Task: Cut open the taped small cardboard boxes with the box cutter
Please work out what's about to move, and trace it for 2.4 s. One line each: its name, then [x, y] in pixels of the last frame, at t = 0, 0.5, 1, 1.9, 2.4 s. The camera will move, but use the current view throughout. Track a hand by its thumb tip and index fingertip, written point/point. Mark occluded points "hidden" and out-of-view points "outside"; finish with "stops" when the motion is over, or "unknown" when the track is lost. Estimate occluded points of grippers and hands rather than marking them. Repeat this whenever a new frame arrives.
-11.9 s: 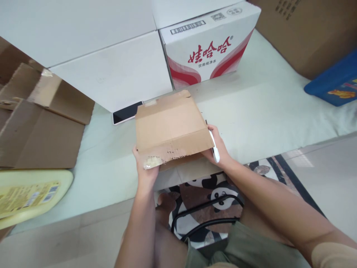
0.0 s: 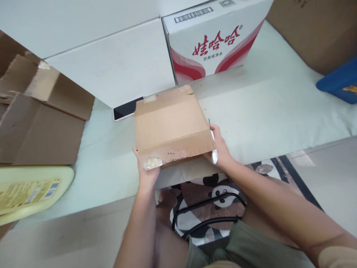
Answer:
brown cardboard box with tabbed flaps: [171, 128] [173, 127] [173, 124] [180, 121] [187, 121]
white box cutter: [214, 147] [215, 147] [217, 145] [238, 143] [236, 143]
right hand: [198, 149]/[202, 128] [199, 149]/[204, 128] [199, 145]/[206, 127] [218, 126]/[214, 124] [217, 129]/[214, 117]

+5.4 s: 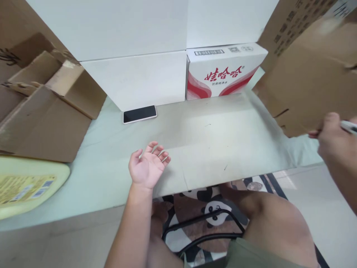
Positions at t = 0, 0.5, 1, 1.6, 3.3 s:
white box cutter: hidden hidden hidden [158, 117] [97, 148]
black-screen smartphone: [139, 114] [139, 114] [139, 114] [144, 117] [141, 123]
left hand: [142, 148]/[152, 145] [137, 148]/[147, 145] [109, 161]/[119, 158] [72, 178]/[86, 171] [72, 173]/[81, 171]

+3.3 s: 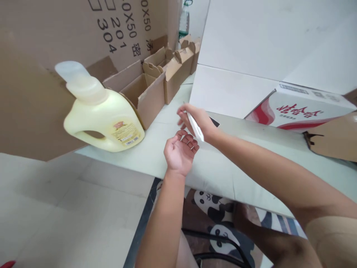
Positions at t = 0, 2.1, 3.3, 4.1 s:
white box cutter: [194, 125] hidden [319, 197] [305, 210]
small taped cardboard box: [138, 93] [226, 181] [233, 165] [222, 171]
left hand: [178, 135]/[184, 136] [214, 132]/[218, 127] [247, 140]/[231, 134] [241, 149]/[240, 146]

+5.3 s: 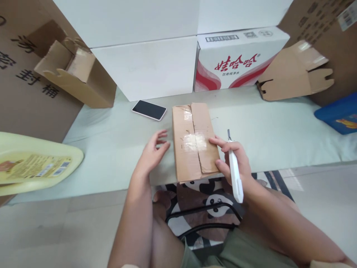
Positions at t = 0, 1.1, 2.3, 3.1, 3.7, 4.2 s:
white box cutter: [234, 171] [255, 177] [229, 168] [222, 166] [226, 171] [240, 176]
left hand: [170, 143]/[169, 133] [180, 149]/[186, 137] stops
right hand: [213, 162]/[220, 153] [232, 171]/[214, 153] [203, 152]/[200, 151] [201, 149]/[197, 149] [203, 152]/[198, 153] [207, 156]/[204, 163]

